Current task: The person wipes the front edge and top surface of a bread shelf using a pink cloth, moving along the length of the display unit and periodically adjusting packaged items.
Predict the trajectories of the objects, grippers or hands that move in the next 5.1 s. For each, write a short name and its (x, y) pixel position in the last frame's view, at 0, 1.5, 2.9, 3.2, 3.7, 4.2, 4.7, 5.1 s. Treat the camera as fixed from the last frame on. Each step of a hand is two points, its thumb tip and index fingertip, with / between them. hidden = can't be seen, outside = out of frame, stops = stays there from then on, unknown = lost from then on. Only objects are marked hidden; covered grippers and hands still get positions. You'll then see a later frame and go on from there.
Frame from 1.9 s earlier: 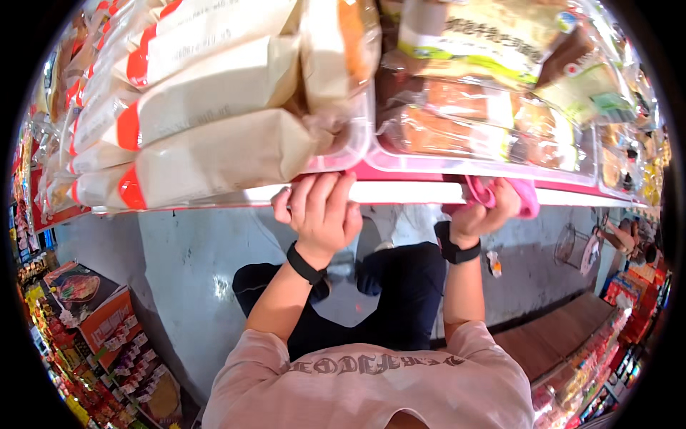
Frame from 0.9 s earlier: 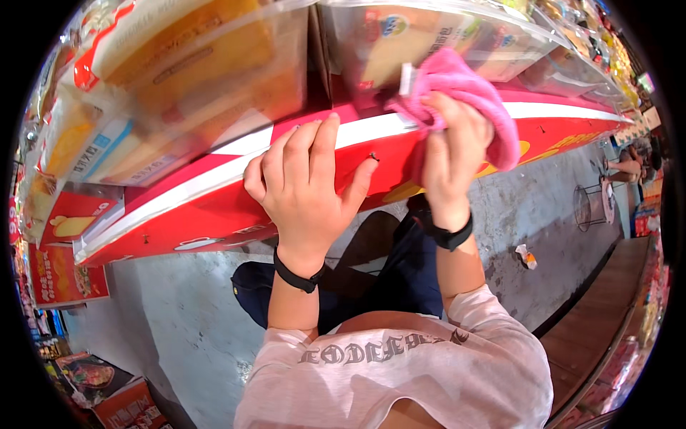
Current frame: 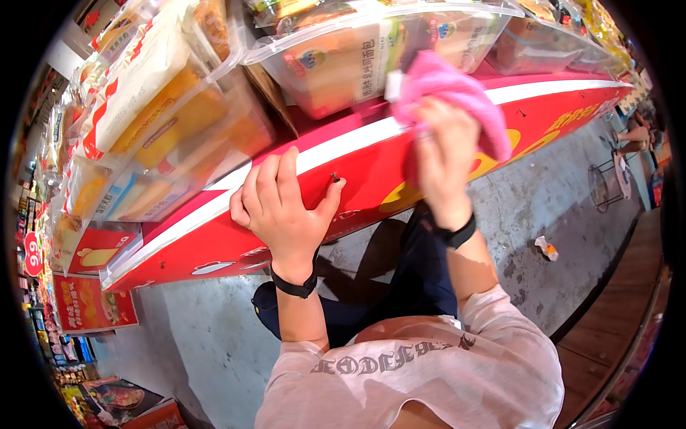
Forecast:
pink cleaning cloth: (450, 99) (474, 106) (493, 90) (430, 110) (251, 170) (195, 200) (258, 182) (160, 252)
left hand: (337, 175)/(291, 150) (333, 174)/(285, 152) (359, 159)/(313, 137) (363, 155)/(317, 130) (241, 207)/(219, 191) (213, 243)/(186, 213) (247, 214)/(233, 187) (139, 250)/(138, 244)
right hand: (418, 127)/(415, 110) (462, 110)/(460, 91) (501, 76)/(500, 67) (427, 99)/(416, 83) (266, 195)/(228, 177) (235, 238)/(200, 228) (304, 185)/(279, 155) (166, 259)/(165, 232)

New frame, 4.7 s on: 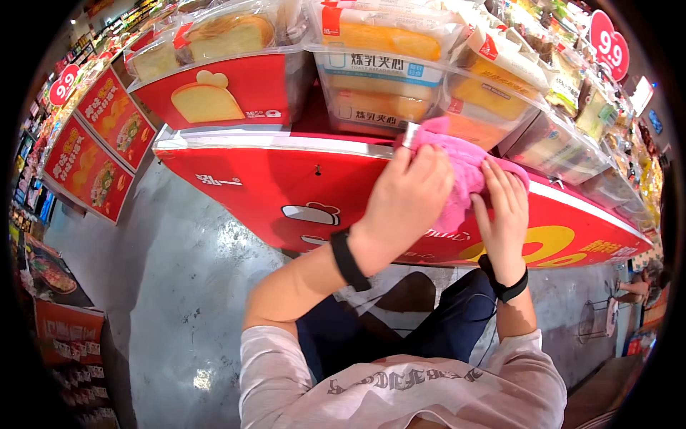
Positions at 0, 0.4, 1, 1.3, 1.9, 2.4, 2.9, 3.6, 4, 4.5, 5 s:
pink cleaning cloth: (459, 169) (303, 157) (193, 153) (259, 151) (464, 179) (550, 194) (540, 189) (499, 180) (494, 208) (469, 243) (498, 208)
left hand: (436, 186)/(441, 159) (277, 137)/(270, 131) (168, 137)/(170, 136) (241, 143)/(237, 136) (448, 179)/(446, 152) (537, 197)/(550, 183) (524, 197)/(535, 174) (482, 188)/(499, 168) (481, 260)/(488, 255) (455, 252)/(473, 249) (472, 241)/(475, 210)
right hand: (479, 194)/(486, 164) (314, 168)/(330, 144) (195, 176)/(213, 158) (298, 174)/(298, 168) (484, 192)/(484, 186) (556, 199)/(556, 196) (544, 202)/(552, 195) (498, 194)/(510, 177) (508, 214)/(515, 207) (479, 242)/(485, 231) (510, 229)/(526, 219)

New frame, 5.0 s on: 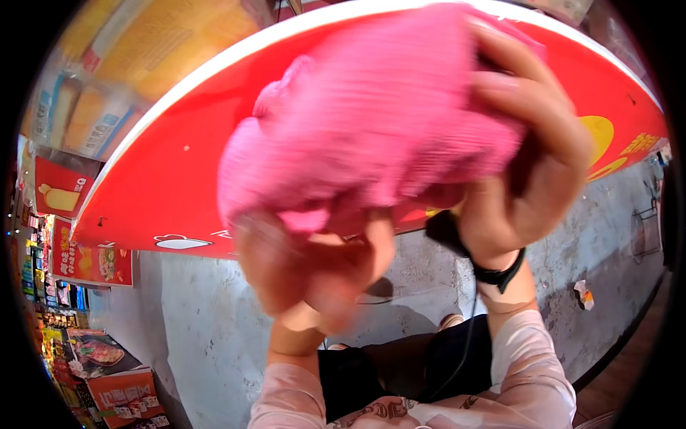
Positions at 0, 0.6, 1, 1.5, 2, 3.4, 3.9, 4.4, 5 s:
pink cleaning cloth: (381, 123) (328, 179) (292, 156) (233, 175) (280, 190) (234, 221) (212, 196) (182, 216) (200, 221)
left hand: (383, 210)/(321, 156) (310, 205)/(318, 218) (294, 189)/(286, 174) (251, 171)/(177, 142) (301, 185)/(276, 192) (172, 206)/(159, 191) (307, 204)/(270, 179) (214, 193)/(163, 189) (215, 206)/(159, 194)
right hand: (441, 162)/(462, 118) (369, 215)/(359, 214) (338, 187)/(301, 151) (315, 222)/(257, 189) (314, 217)/(302, 209) unknown

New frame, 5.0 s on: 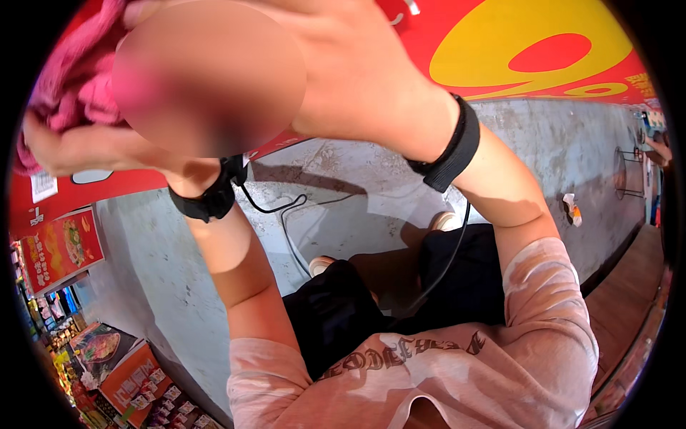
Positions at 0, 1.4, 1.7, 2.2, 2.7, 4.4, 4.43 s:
pink cleaning cloth: (80, 86) outside outside (537, 58) (433, 42) (287, 131) (288, 132)
right hand: (205, 67)/(150, 12) (268, 38)/(233, 12) outside (498, 61)/(529, 65) (421, 73)/(447, 31) (305, 146)/(279, 143) (310, 144)/(284, 141)

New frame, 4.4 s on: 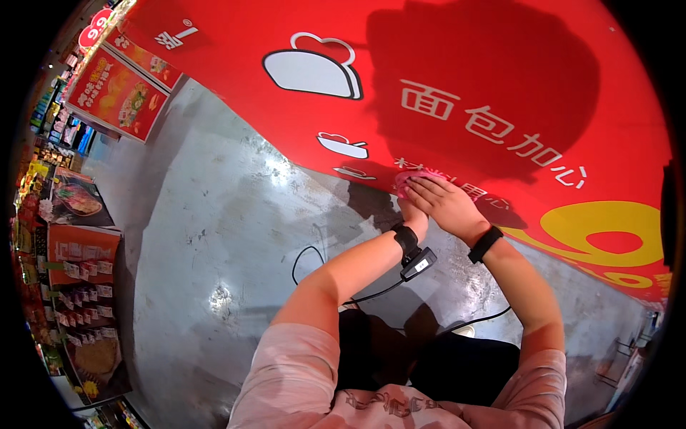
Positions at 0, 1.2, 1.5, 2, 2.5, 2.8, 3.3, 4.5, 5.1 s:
pink cleaning cloth: (409, 181) (446, 175) (503, 374) hidden hidden hidden hidden hidden hidden
left hand: (412, 183)/(416, 179) (448, 200)/(443, 187) (482, 384)/(480, 360) unknown
right hand: (426, 204)/(409, 186) (474, 242)/(456, 193) (540, 398)/(538, 365) unknown

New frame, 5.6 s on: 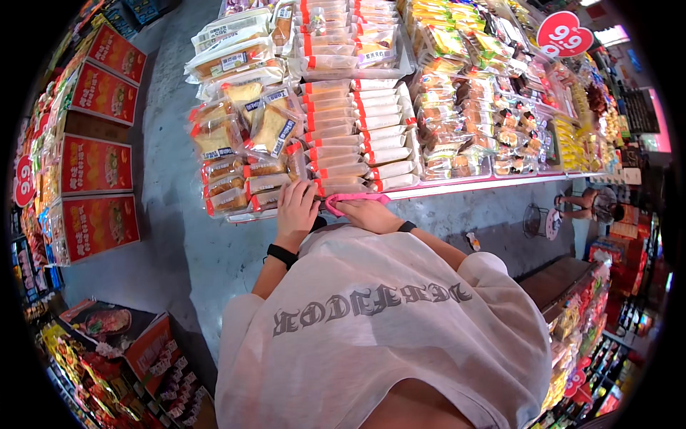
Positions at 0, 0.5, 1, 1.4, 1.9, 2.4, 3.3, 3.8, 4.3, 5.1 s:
pink cleaning cloth: (354, 201) (349, 201) (335, 182) (330, 170) (338, 121) (337, 144) (334, 163) (330, 162) (329, 163) (388, 154)
left hand: (318, 204)/(315, 184) (321, 189)/(326, 172) (314, 190)/(323, 174) (318, 190)/(321, 176) (322, 192)/(326, 173) (320, 194)/(321, 179) (284, 142)/(270, 120) (281, 137)/(270, 113) (299, 148)/(293, 120) (363, 169)/(364, 145)
right hand: (349, 220)/(338, 208) (334, 209)/(330, 199) (351, 175)/(352, 159) (338, 171)/(337, 146) (326, 123)/(340, 97) (333, 150)/(332, 131) (333, 168)/(336, 149) (331, 167)/(333, 149) (328, 174)/(327, 154) (388, 172)/(386, 151)

